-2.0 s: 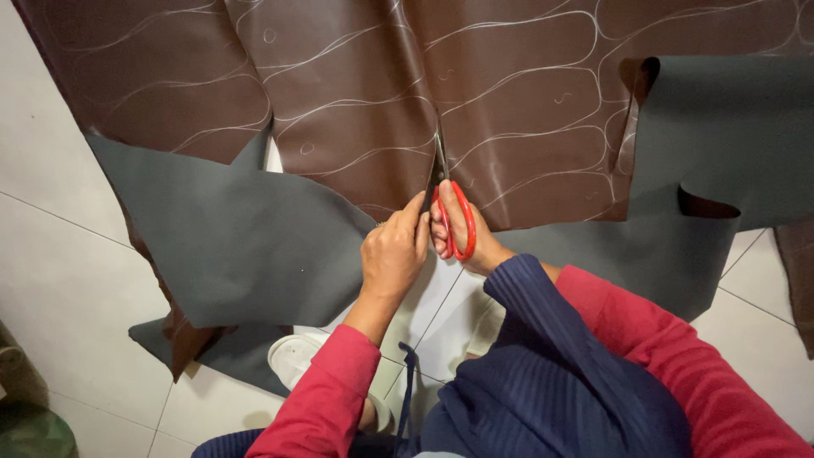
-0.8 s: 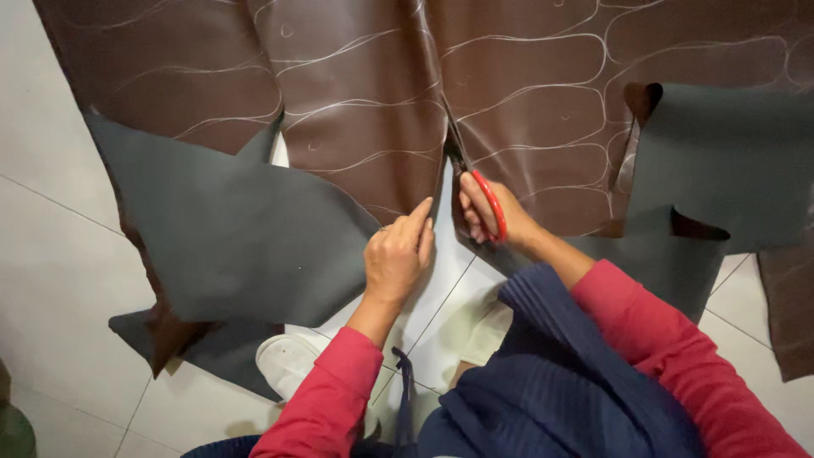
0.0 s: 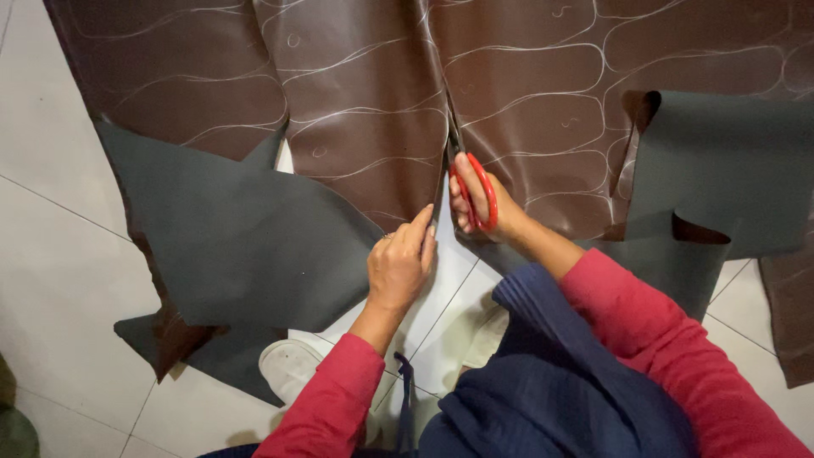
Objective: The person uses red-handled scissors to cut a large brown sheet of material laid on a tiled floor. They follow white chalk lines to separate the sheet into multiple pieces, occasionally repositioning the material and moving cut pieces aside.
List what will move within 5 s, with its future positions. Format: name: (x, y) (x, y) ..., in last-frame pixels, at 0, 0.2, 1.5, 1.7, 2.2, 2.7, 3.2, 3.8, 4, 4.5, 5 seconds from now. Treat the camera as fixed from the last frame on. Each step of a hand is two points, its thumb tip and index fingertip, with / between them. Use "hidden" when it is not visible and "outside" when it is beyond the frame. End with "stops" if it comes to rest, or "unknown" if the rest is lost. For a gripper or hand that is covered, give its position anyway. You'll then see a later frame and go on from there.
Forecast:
red-handled scissors: (462, 159) (457, 146) (458, 134) (456, 123) (462, 120) (464, 92) (471, 94) (450, 83) (444, 75) (435, 95) (423, 93)
large brown chalk-marked sheet with grey backing: (432, 125) (429, 126) (428, 122) (427, 122) (427, 123) (427, 121) (425, 122) (420, 118) (418, 118) (407, 114) (399, 109)
left hand: (432, 230)/(429, 207) (432, 230)/(429, 207) (423, 231)/(421, 208) (423, 232)/(420, 208) (424, 235)/(422, 211) (425, 236)/(422, 212) (420, 236)/(417, 213) (418, 239)/(415, 214) (414, 237)/(410, 214) (400, 237)/(396, 214) (385, 234)/(379, 211)
right hand: (463, 156)/(456, 191) (460, 143)/(449, 181) (459, 132)/(453, 172) (458, 120)/(452, 161) (464, 120)/(462, 160) (464, 91)/(465, 135) (466, 92)/(485, 135) (447, 83)/(452, 127) (444, 72)/(445, 121) (438, 79)/(410, 103) (428, 74)/(400, 91)

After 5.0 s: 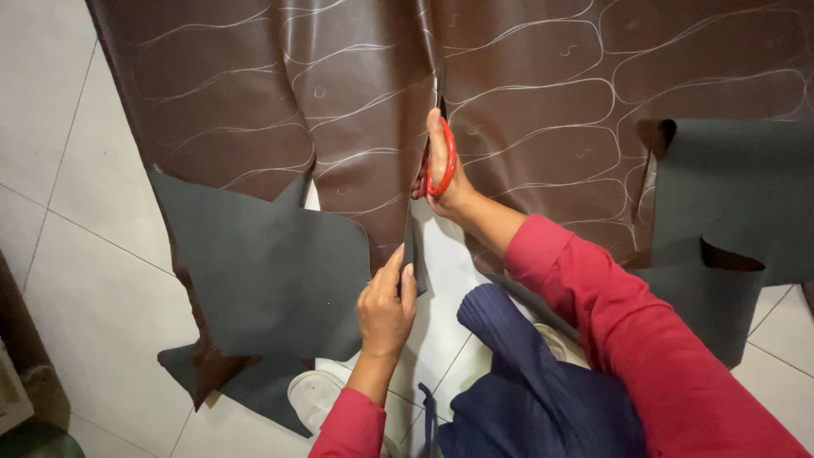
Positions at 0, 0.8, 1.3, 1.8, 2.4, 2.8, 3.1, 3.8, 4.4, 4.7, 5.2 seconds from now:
red-handled scissors: (440, 130) (444, 106) (452, 95) (463, 88) (466, 73) (469, 73) (473, 75) (451, 67) (453, 67) (454, 66) (470, 53)
large brown chalk-marked sheet with grey backing: (417, 148) (415, 140) (415, 132) stops
right hand: (443, 113)/(418, 129) (445, 87)/(430, 136) (454, 84)/(449, 131) (460, 82)/(462, 126) (464, 68)/(463, 115) (467, 69)/(473, 115) (468, 73)/(476, 116) (451, 46)/(442, 98) (455, 47)/(442, 98) (455, 48)/(447, 99) (467, 47)/(470, 94)

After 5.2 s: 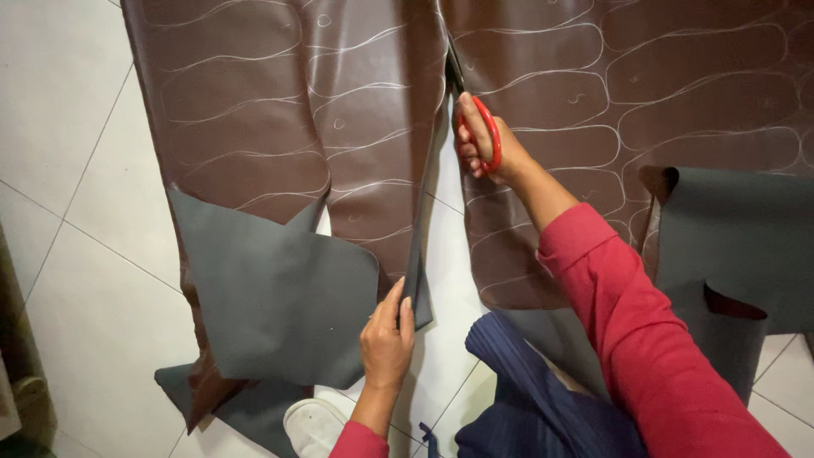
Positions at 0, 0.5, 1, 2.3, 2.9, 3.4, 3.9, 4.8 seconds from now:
red-handled scissors: (468, 99) (466, 64) (475, 64) (481, 46) (543, 103) (434, 352) (460, 292) (746, 303)
large brown chalk-marked sheet with grey backing: (418, 169) (423, 166) (425, 168) (428, 170) (431, 174) (446, 165) (465, 151) (527, 165)
left hand: (407, 301)/(401, 279) (417, 302)/(411, 280) (418, 304)/(411, 282) (427, 308)/(420, 285) (498, 345)/(504, 296) (304, 348)/(261, 340) (318, 308)/(304, 284) (580, 374)/(589, 318)
right hand: (465, 94)/(468, 136) (466, 55)/(464, 106) (474, 55)/(479, 106) (473, 38)/(494, 89) (513, 115)/(532, 130) (444, 357)/(429, 331) (457, 298)/(464, 284) (722, 311)/(767, 310)

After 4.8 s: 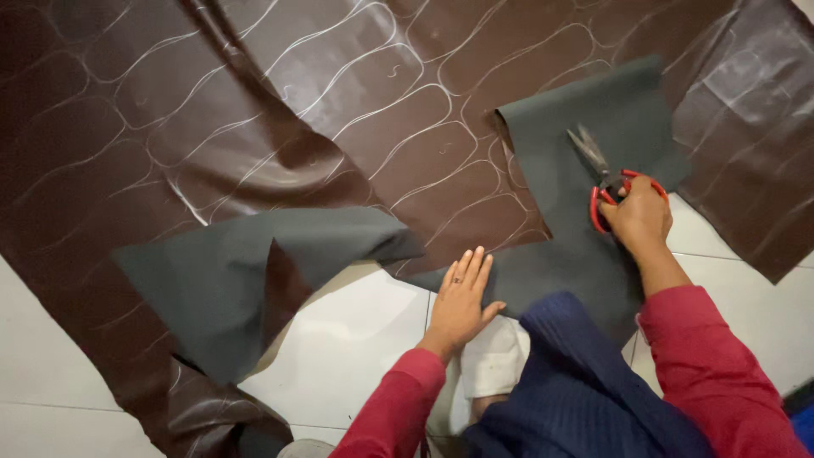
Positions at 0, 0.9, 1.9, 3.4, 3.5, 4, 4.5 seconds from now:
red-handled scissors: (610, 184) (533, 98) hidden (541, 271) (540, 265) (557, 269) (551, 264)
large brown chalk-marked sheet with grey backing: (382, 153) (389, 146) (366, 137) (408, 166) (408, 167) (423, 176) (423, 177)
left hand: (505, 306)/(491, 257) (510, 359)/(511, 352) (348, 276)/(334, 284) (517, 264)/(510, 242) (519, 266)/(511, 239) (535, 273)/(520, 243) (533, 274)/(520, 246)
right hand: (596, 199)/(628, 183) (542, 122)/(552, 93) unknown

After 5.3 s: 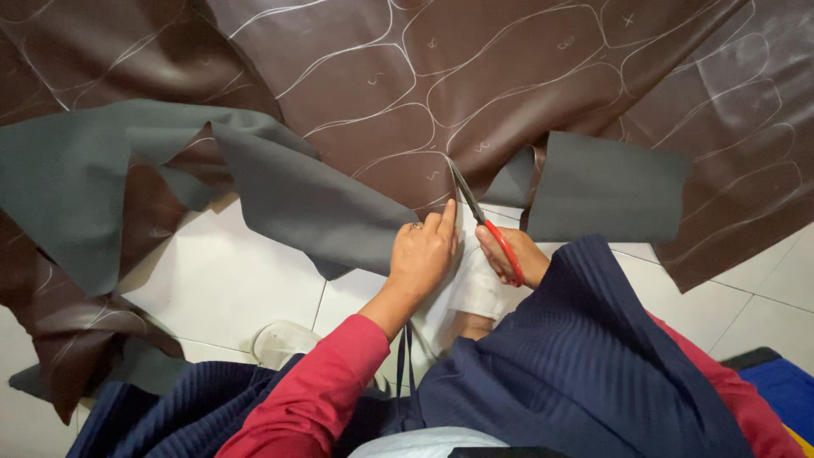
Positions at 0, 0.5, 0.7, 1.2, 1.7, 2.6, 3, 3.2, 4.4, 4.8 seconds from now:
red-handled scissors: (486, 223) (492, 228) (481, 209) (468, 194) (468, 191) (460, 163) (465, 161) (464, 160) (446, 114) (436, 98)
large brown chalk-marked sheet with grey backing: (362, 99) (361, 96) (361, 95) (363, 85) (361, 85) (357, 83) (358, 82) (357, 82) (347, 76) (347, 74)
left hand: (457, 232)/(451, 200) (450, 232)/(446, 203) (451, 234)/(446, 204) (450, 236)/(446, 206) (449, 237)/(446, 206) (439, 244)/(436, 211) (438, 245)/(435, 212) (437, 244)/(432, 212) (437, 251)/(431, 216) (435, 253)/(429, 218)
right hand: (479, 228)/(489, 256) (498, 234)/(485, 257) (486, 211)/(472, 238) (471, 198)/(463, 223) (466, 195)/(467, 222) (464, 163)/(460, 197) (463, 162)/(468, 197) (462, 163)/(466, 196) (445, 117)/(450, 155) (437, 102)/(440, 141)

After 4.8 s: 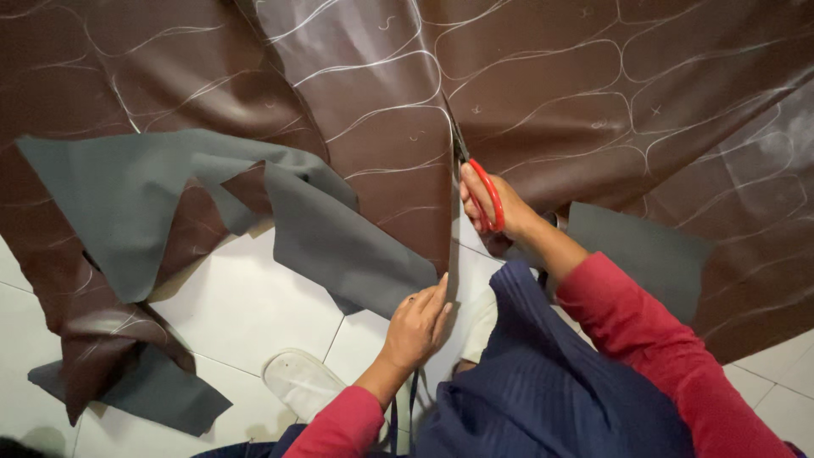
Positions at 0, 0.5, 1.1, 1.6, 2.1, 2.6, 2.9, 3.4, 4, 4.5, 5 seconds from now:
red-handled scissors: (468, 163) (457, 144) (455, 132) (453, 134) (461, 130) (454, 97) (454, 93) (442, 63) (427, 37) (415, 11) outside
large brown chalk-marked sheet with grey backing: (389, 132) (386, 133) (385, 133) (386, 133) (384, 134) (384, 133) (382, 131) (381, 129) (377, 128) stops
left hand: (448, 306)/(447, 273) (439, 308)/(435, 277) (432, 312)/(429, 282) (432, 312)/(428, 282) (421, 311)/(415, 283) (424, 310)/(419, 282) (424, 311)/(421, 281) (430, 311)/(424, 283) (428, 312)/(422, 283) (422, 314)/(416, 286) (418, 315)/(410, 290)
right hand: (468, 167)/(466, 201) (457, 145)/(450, 180) (452, 134)/(448, 167) (453, 133)/(445, 170) (460, 132)/(460, 170) (452, 104)/(457, 141) (450, 96)/(459, 138) (439, 62)/(447, 111) (420, 34)/(429, 85) outside/(409, 59) outside/(414, 38)

